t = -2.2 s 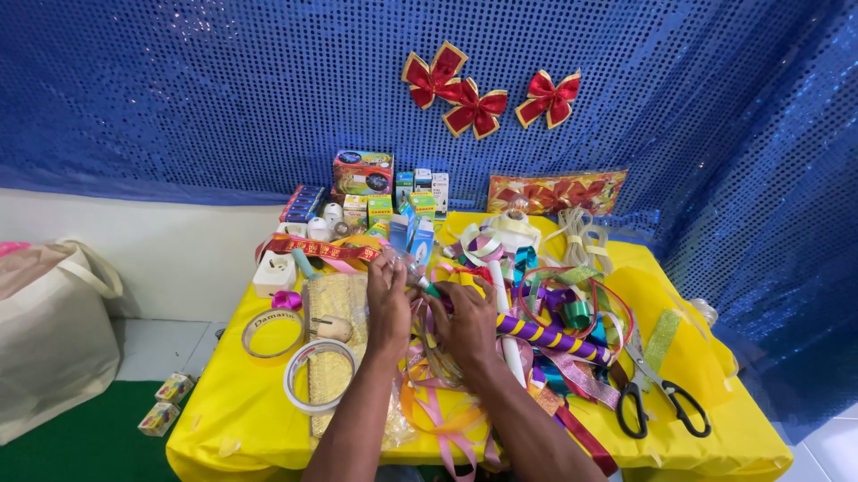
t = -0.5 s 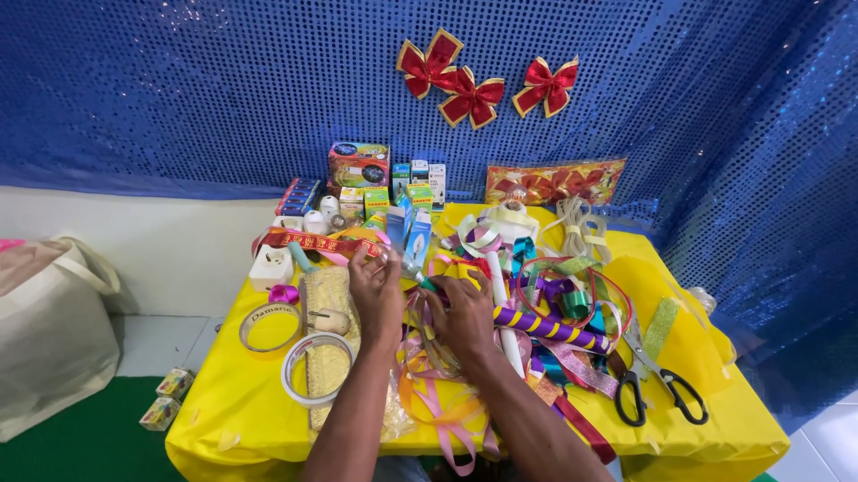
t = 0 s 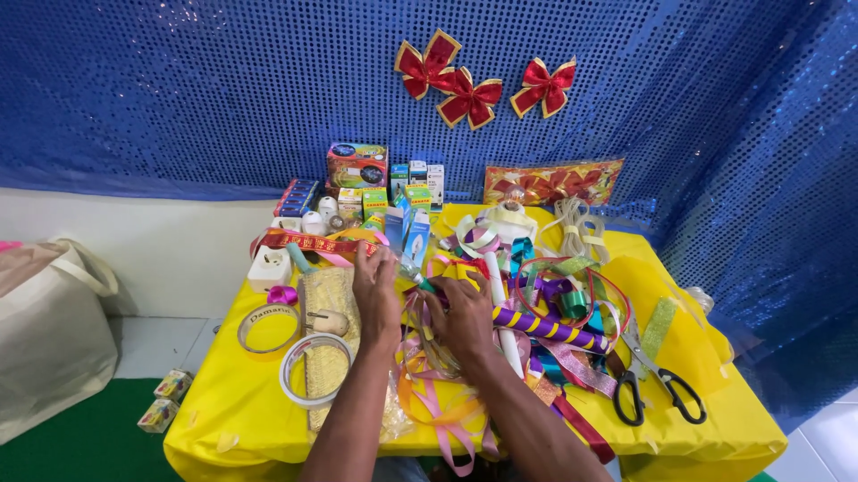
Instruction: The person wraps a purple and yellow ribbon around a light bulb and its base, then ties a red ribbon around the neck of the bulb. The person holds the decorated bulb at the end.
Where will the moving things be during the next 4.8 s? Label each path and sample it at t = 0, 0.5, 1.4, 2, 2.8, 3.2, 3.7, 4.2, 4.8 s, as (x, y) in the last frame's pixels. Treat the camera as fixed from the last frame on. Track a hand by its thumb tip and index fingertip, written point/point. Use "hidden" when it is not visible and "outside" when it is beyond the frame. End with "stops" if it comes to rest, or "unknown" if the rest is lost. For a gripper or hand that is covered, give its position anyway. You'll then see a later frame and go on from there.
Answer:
left hand: (390, 255)/(359, 242) (390, 253)/(355, 242) (383, 257)/(363, 240) (394, 255)/(372, 239) (411, 253)/(385, 246) (407, 254)/(386, 247) (412, 257)/(391, 247) (414, 259)/(411, 252) (436, 272)/(432, 279)

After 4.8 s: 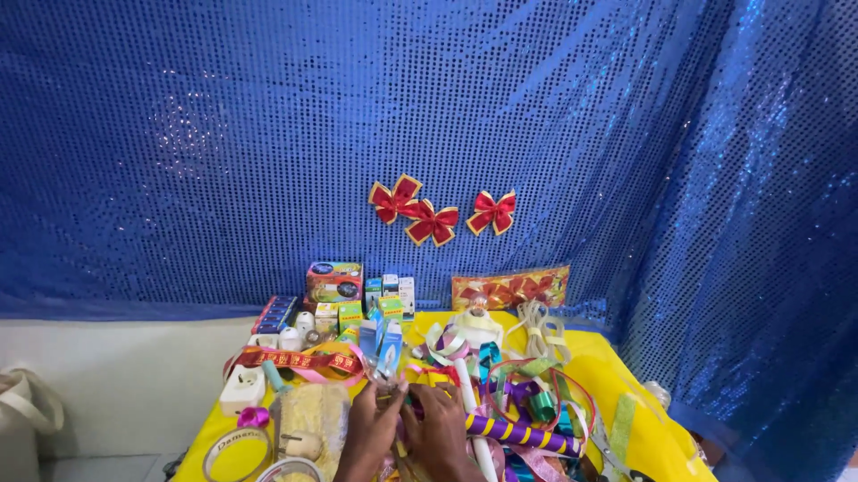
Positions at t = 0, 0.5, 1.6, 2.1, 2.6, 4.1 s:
purple and yellow ribbon-wrapped candle lamp with clear bulb: (473, 424) (472, 421) (459, 400) (456, 405) (451, 408) (414, 398)
left hand: (407, 383)/(404, 390) (401, 385)/(404, 389) (397, 382)/(395, 385) (397, 385)/(399, 384) (395, 384)/(396, 373) (346, 370)/(356, 366)
right hand: (401, 401)/(406, 388) (398, 401)/(397, 385) (483, 424)/(487, 397) (476, 428)/(485, 399) (469, 427)/(476, 398) (523, 466)/(535, 436)

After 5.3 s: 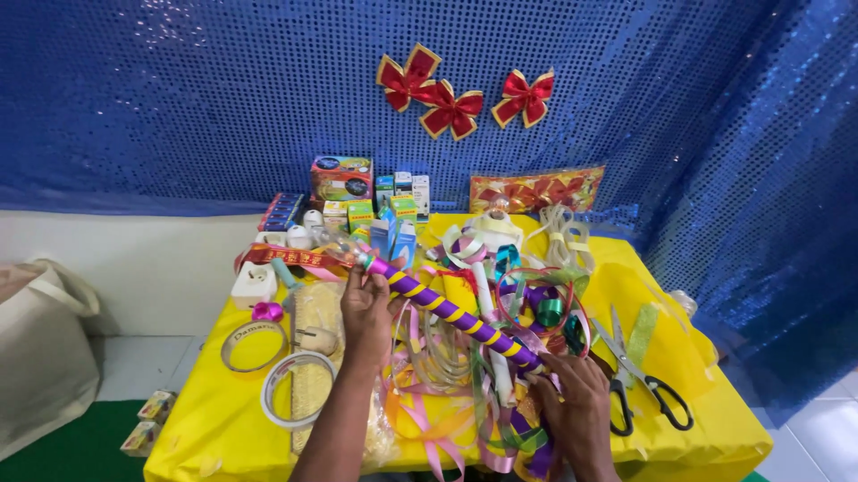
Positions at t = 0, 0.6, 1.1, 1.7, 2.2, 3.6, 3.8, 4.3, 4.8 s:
purple and yellow ribbon-wrapped candle lamp with clear bulb: (440, 307) (436, 311) (438, 310) (443, 313) (439, 310) (444, 320) (443, 318) (446, 321) (455, 319)
left hand: (385, 274)/(378, 256) (357, 271)/(368, 269) (350, 272)/(367, 264) (367, 274)/(368, 261) (365, 272)/(371, 270) (360, 279)/(337, 257) (362, 280)/(336, 259) (364, 281)/(339, 263) (379, 281)/(344, 252)
right hand: (529, 378)/(541, 353) (531, 382)/(543, 358) (532, 383)/(544, 358) (535, 377)/(548, 360) (529, 376)/(543, 359) (529, 385)/(544, 359) (529, 385)/(546, 359) (530, 381)/(547, 361) (537, 381)/(559, 361)

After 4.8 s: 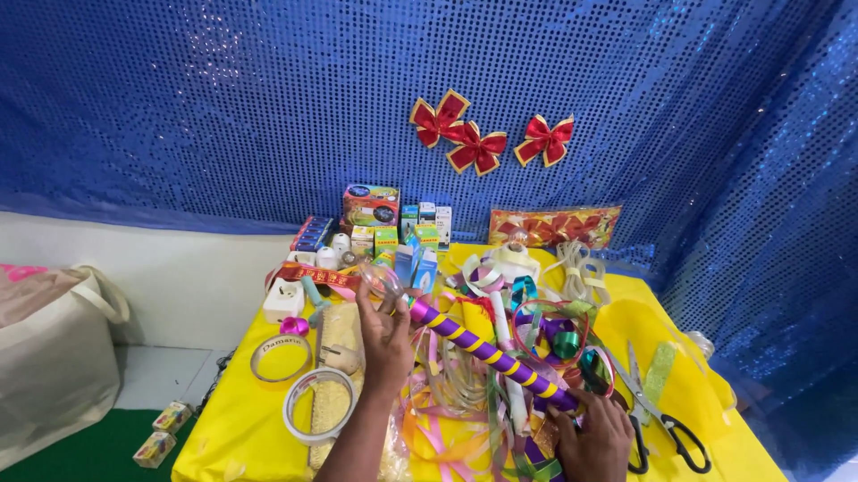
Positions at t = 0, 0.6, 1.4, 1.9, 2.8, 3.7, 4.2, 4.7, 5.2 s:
purple and yellow ribbon-wrapped candle lamp with clear bulb: (472, 344) (471, 339) (474, 341) (461, 338) (456, 334) (471, 335) (476, 340) stops
left hand: (404, 302)/(372, 273) (419, 305)/(362, 270) (432, 315)/(371, 274) (428, 318)/(380, 276) (403, 311)/(382, 281) (437, 317)/(433, 299) (434, 313)/(429, 289) (433, 316)/(431, 297) (433, 315)/(431, 301)
right hand: (550, 412)/(572, 393) (551, 409)/(572, 384) (561, 403)/(577, 383) (500, 376)/(504, 347) (498, 377)/(509, 352) (525, 373)/(526, 350) (464, 421)/(456, 405) (466, 441)/(451, 421) (460, 443)/(456, 443)

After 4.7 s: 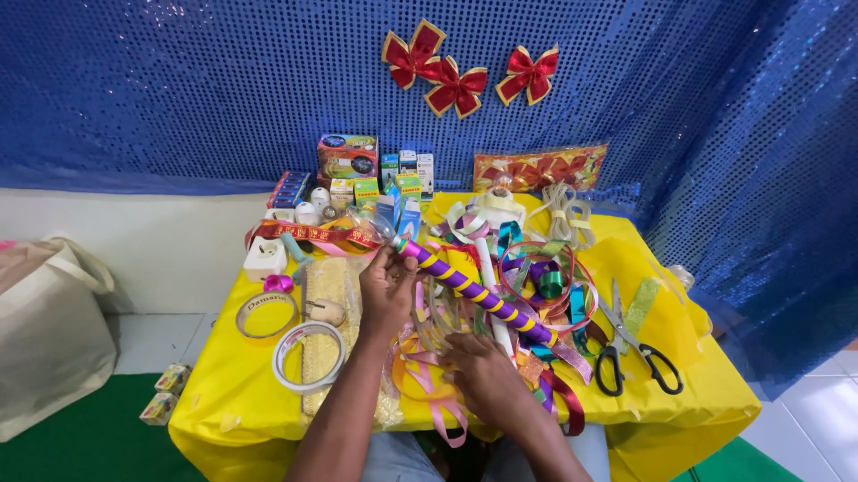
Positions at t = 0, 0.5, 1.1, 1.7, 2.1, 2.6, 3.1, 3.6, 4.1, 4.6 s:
purple and yellow ribbon-wrapped candle lamp with clear bulb: (463, 284) (463, 283) (462, 283) (464, 285) (460, 281) (463, 284) (460, 283) (441, 268) (430, 257) (437, 264)
left hand: (416, 259)/(413, 242) (416, 258)/(413, 246) (417, 259)/(412, 246) (417, 260)/(413, 247) (419, 261)/(416, 251) (418, 261)/(414, 250) (416, 260)/(411, 248) (386, 250)/(387, 242) (365, 247)/(366, 241) (374, 248)/(373, 244)
right hand: (454, 376)/(439, 359) (449, 379)/(445, 379) (425, 357)/(419, 359) (404, 358)/(398, 355) (407, 350)/(398, 355) (401, 340)/(404, 340) (421, 349)/(408, 340) (559, 314)/(550, 305) (557, 348)/(555, 338) (524, 355)/(524, 346)

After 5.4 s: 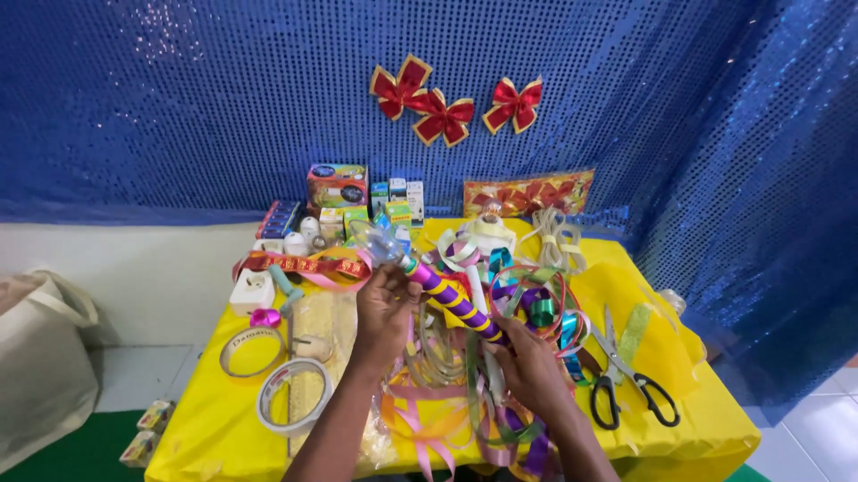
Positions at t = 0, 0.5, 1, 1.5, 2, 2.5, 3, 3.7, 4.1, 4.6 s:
purple and yellow ribbon-wrapped candle lamp with clear bulb: (442, 293) (486, 262) (492, 265) (514, 250) (520, 238) (517, 233) (527, 243) (539, 248) (539, 248) (528, 246)
red tassel with yellow tag: (456, 285) (456, 285) (456, 285) (456, 285) (456, 285) (456, 285) (464, 294) (465, 252) (468, 232) (477, 213)
left hand: (421, 283)/(415, 271) (462, 235)/(468, 222) (478, 239)/(480, 233) (497, 223)/(506, 204) (510, 214)/(508, 206) (471, 269)/(474, 262) (467, 262)/(471, 266) (466, 225)/(460, 225) (462, 204)/(459, 204) (476, 198)/(485, 196)
right hand: (490, 345)/(491, 316) (506, 333)/(509, 309) (510, 336)/(509, 316) (522, 326)/(527, 298) (513, 292)/(520, 254) (504, 265)/(514, 233) (513, 266)/(522, 247) (524, 266)/(532, 248) (526, 267)/(532, 250) (517, 274)/(522, 256)

